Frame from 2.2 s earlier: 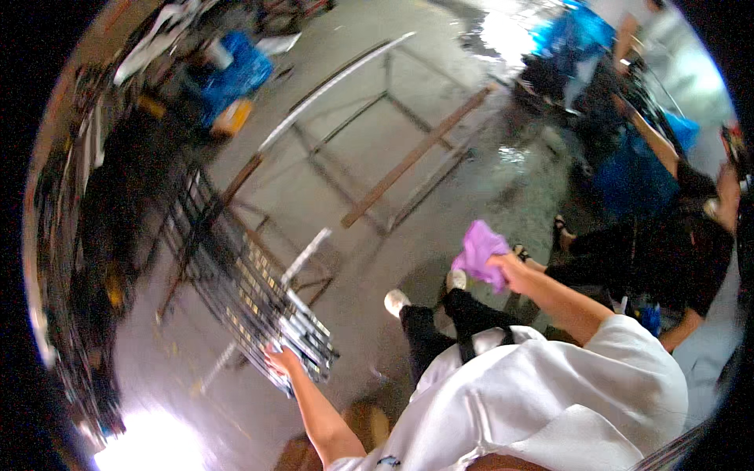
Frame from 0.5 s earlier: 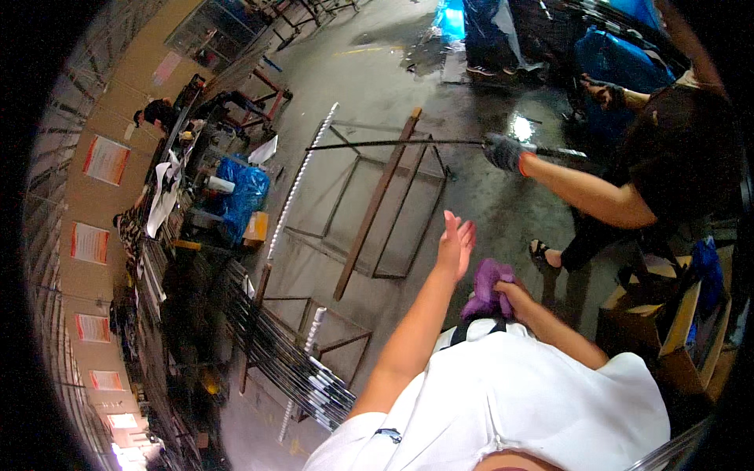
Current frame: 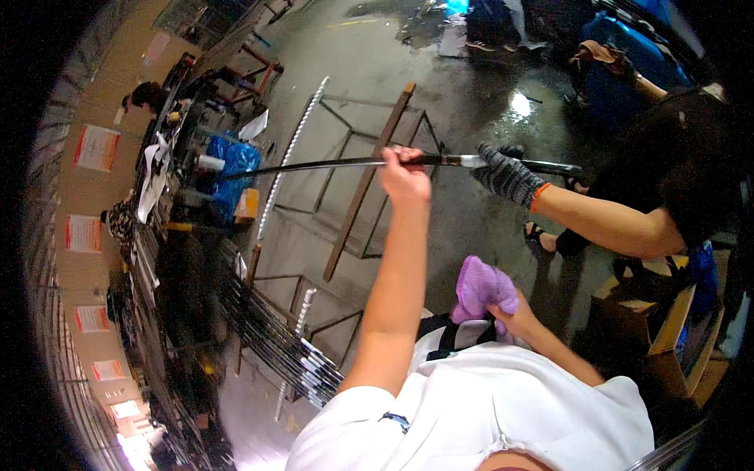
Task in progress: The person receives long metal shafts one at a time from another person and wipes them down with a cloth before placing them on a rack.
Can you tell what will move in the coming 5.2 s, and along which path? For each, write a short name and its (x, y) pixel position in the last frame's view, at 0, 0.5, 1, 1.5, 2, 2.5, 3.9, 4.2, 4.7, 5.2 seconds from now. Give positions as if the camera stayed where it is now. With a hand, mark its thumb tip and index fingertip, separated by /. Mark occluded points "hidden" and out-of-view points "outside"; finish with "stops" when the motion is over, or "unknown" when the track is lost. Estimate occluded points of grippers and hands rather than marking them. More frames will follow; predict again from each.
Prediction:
purple cloth: (483, 290) (324, 244) (341, 300) (277, 275) (277, 155) (240, 233) (383, 244) (397, 260) (374, 299) (421, 295)
long black shaft with white band: (395, 161) (210, 228) (234, 241) (270, 200) (304, 245) (282, 278) (265, 346) (264, 346) hidden hidden
left hand: (383, 150)/(395, 153) (258, 224)/(265, 227) (275, 273)/(290, 262) (317, 303)/(308, 300) (361, 418)/(354, 425) (357, 388)/(361, 396) (331, 383)/(325, 387) (329, 387)/(317, 387) (363, 371)/(354, 373) (363, 299)/(360, 294)
right hand: (488, 306)/(487, 282) (342, 254)/(323, 217) (327, 311)/(318, 291) (279, 280)/(283, 273) (259, 119)/(265, 131) (221, 208)/(226, 225) (360, 233)/(373, 222) (379, 247)/(389, 238) (380, 299)/(377, 294) (429, 292)/(424, 288)

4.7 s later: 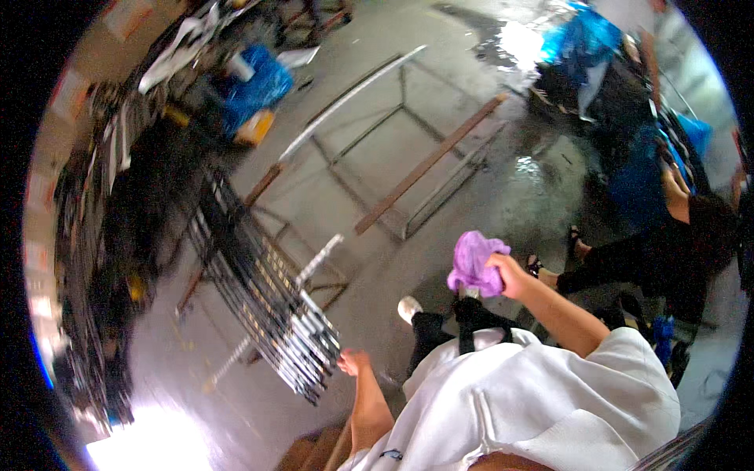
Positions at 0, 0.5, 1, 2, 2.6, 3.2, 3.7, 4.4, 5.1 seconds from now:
purple cloth: (476, 263) (506, 273) (517, 261) (537, 267) (547, 277) (564, 254) (551, 217) (544, 214) (554, 127)
long black shaft with white band: hidden (649, 229) (649, 229) (649, 229) (649, 229) (583, 114) (557, 102) (564, 103) (561, 168)
left hand: (359, 350)/(347, 350) (415, 265)/(411, 259) (699, 346)/(718, 270) (538, 231)/(541, 231) (580, 186)/(575, 195) (543, 134)/(538, 132) (569, 164)/(557, 156) (536, 190)/(523, 190) (427, 346)/(409, 355)
right hand: (487, 264)/(479, 258) (515, 272)/(508, 268) (525, 261)/(516, 252) (546, 268)/(537, 256) (555, 279)/(548, 273) (573, 259)/(563, 251) (545, 223)/(543, 178) (548, 233)/(536, 220) (561, 100)/(552, 113)

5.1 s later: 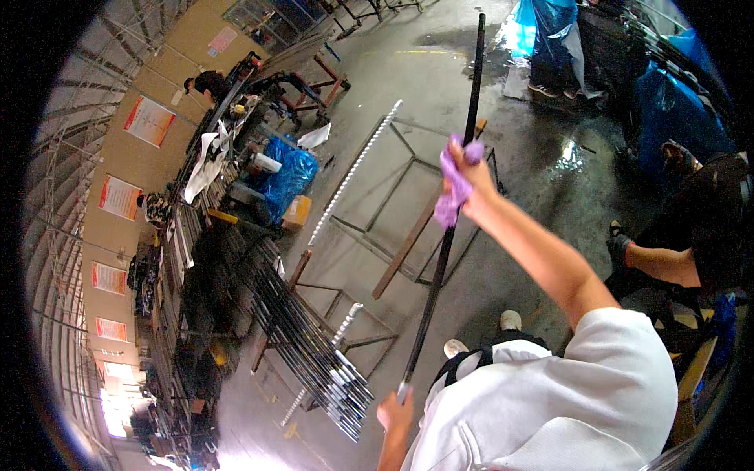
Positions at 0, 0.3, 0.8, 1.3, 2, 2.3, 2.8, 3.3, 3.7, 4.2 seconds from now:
purple cloth: (456, 177) (485, 72) (491, 75) (391, 263) (366, 294) (394, 338) (390, 389) (449, 354) (442, 361) (439, 362)
long black shaft with white band: (450, 230) (465, 230) (466, 240) (395, 204) (363, 258) (314, 308) (273, 374) (283, 357) (283, 357) hidden
left hand: (409, 392)/(397, 399) (400, 442)/(393, 448) (384, 455)/(378, 458) (424, 326)/(418, 326) (411, 366)/(383, 358) (406, 369)/(387, 353) (333, 375)/(333, 373) (331, 390)/(331, 395) (333, 390)/(326, 394) (375, 408)/(367, 405)
right hand: (452, 143)/(451, 161) (482, 37)/(477, 52) (499, 35)/(489, 44) (375, 262)/(375, 238) (354, 288)/(355, 275) (387, 351)/(386, 345) (385, 398)/(384, 385) (447, 361)/(447, 344) (440, 366)/(441, 352) (437, 366)/(440, 355)

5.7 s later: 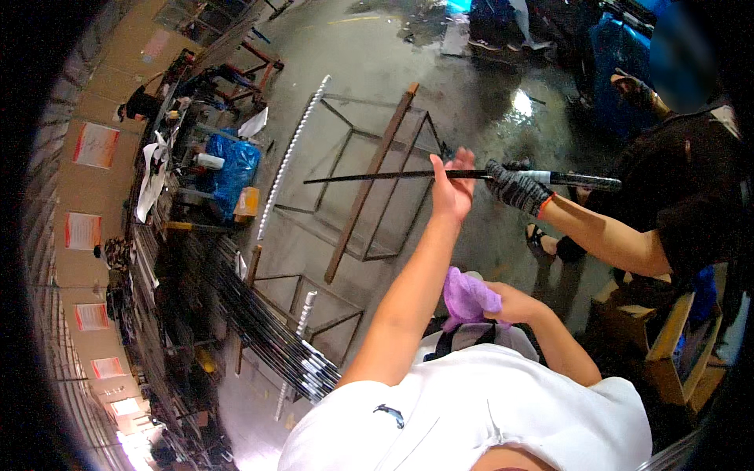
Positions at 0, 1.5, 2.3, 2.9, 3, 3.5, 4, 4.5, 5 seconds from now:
purple cloth: (468, 297) (350, 280) (310, 85) (272, 168) (255, 239) (287, 273) (310, 71) (396, 273) (417, 283)
long black shaft with white band: (454, 174) (230, 240) (351, 246) (327, 272) (300, 254) (316, 252) (322, 374) (273, 336) (270, 331)
left hand: (446, 156)/(466, 159) (278, 288)/(281, 289) (387, 439)/(384, 445) (377, 403)/(378, 412) (354, 381)/(358, 389) (354, 385)/(348, 387) (396, 452)/(397, 455) (331, 377)/(329, 380) (326, 367)/(314, 367)
right hand: (483, 313)/(470, 287) (347, 299)/(340, 284) (289, 52)/(293, 70) (223, 105)/(231, 136) (217, 181)/(225, 212) (264, 256)/(267, 253) (287, 67)/(295, 68) (377, 261)/(384, 253) (402, 270)/(409, 263)

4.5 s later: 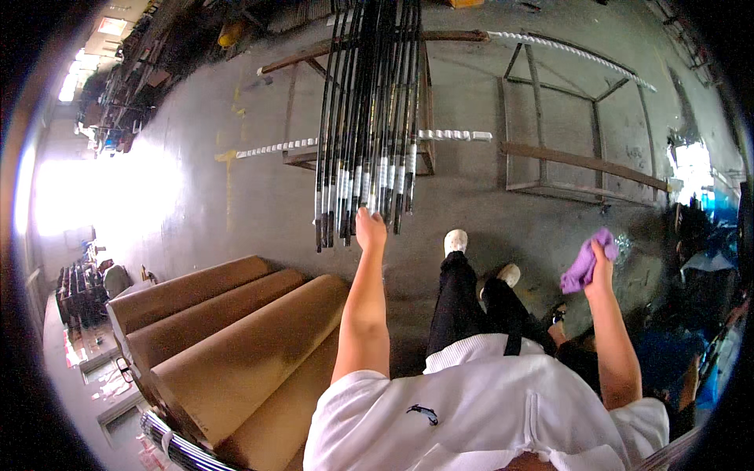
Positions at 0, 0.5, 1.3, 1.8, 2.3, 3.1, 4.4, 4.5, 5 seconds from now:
purple cloth: (587, 261) (583, 286) (581, 301) (578, 312) (594, 323) (603, 348) (620, 330) (665, 286) (680, 220)
long black shaft with white band: hidden hidden hidden (718, 329) (718, 329) (701, 328) hidden hidden (726, 300)
left hand: (375, 214)/(367, 212) (380, 197)/(368, 182) (419, 236)/(416, 224) (527, 237)/(528, 229) (622, 293)/(616, 289) (677, 259)/(675, 271) (686, 247)/(675, 238) (655, 267)/(653, 251) (465, 320)/(443, 320)
right hand: (597, 242)/(596, 239) (594, 269)/(594, 268) (586, 299)/(585, 293) (581, 317)/(580, 310) (595, 328)/(596, 320) (595, 360)/(604, 347) (630, 323)/(627, 298) (655, 304)/(648, 282) (701, 200)/(695, 200)

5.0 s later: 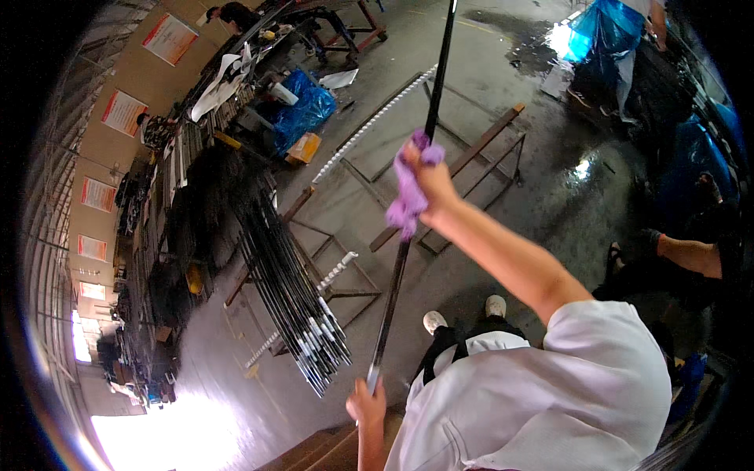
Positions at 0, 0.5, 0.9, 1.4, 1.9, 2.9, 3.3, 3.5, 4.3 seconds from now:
purple cloth: (411, 185) (430, 74) (346, 315) (402, 149) (446, 148) (426, 299) (443, 303) (446, 310) (466, 320)
long black shaft with white band: (416, 192) (403, 245) (313, 278) (362, 260) (286, 338) (268, 317) (275, 306) hidden hidden
left hand: (380, 381)/(367, 390) (385, 449)/(378, 460) (377, 339)/(369, 336) (369, 430)/(364, 430) (343, 415)/(345, 424) (327, 340)/(319, 340) (330, 334)/(325, 337) (338, 336)/(326, 336) (341, 323)/(337, 328)
right hand: (405, 147)/(406, 154) (417, 14)/(425, 34) (332, 297)/(338, 280) (394, 117)/(395, 122) (435, 121)/(441, 122) (412, 283)/(424, 266) (429, 286)/(443, 270) (436, 295)/(449, 282) (458, 305)/(470, 293)

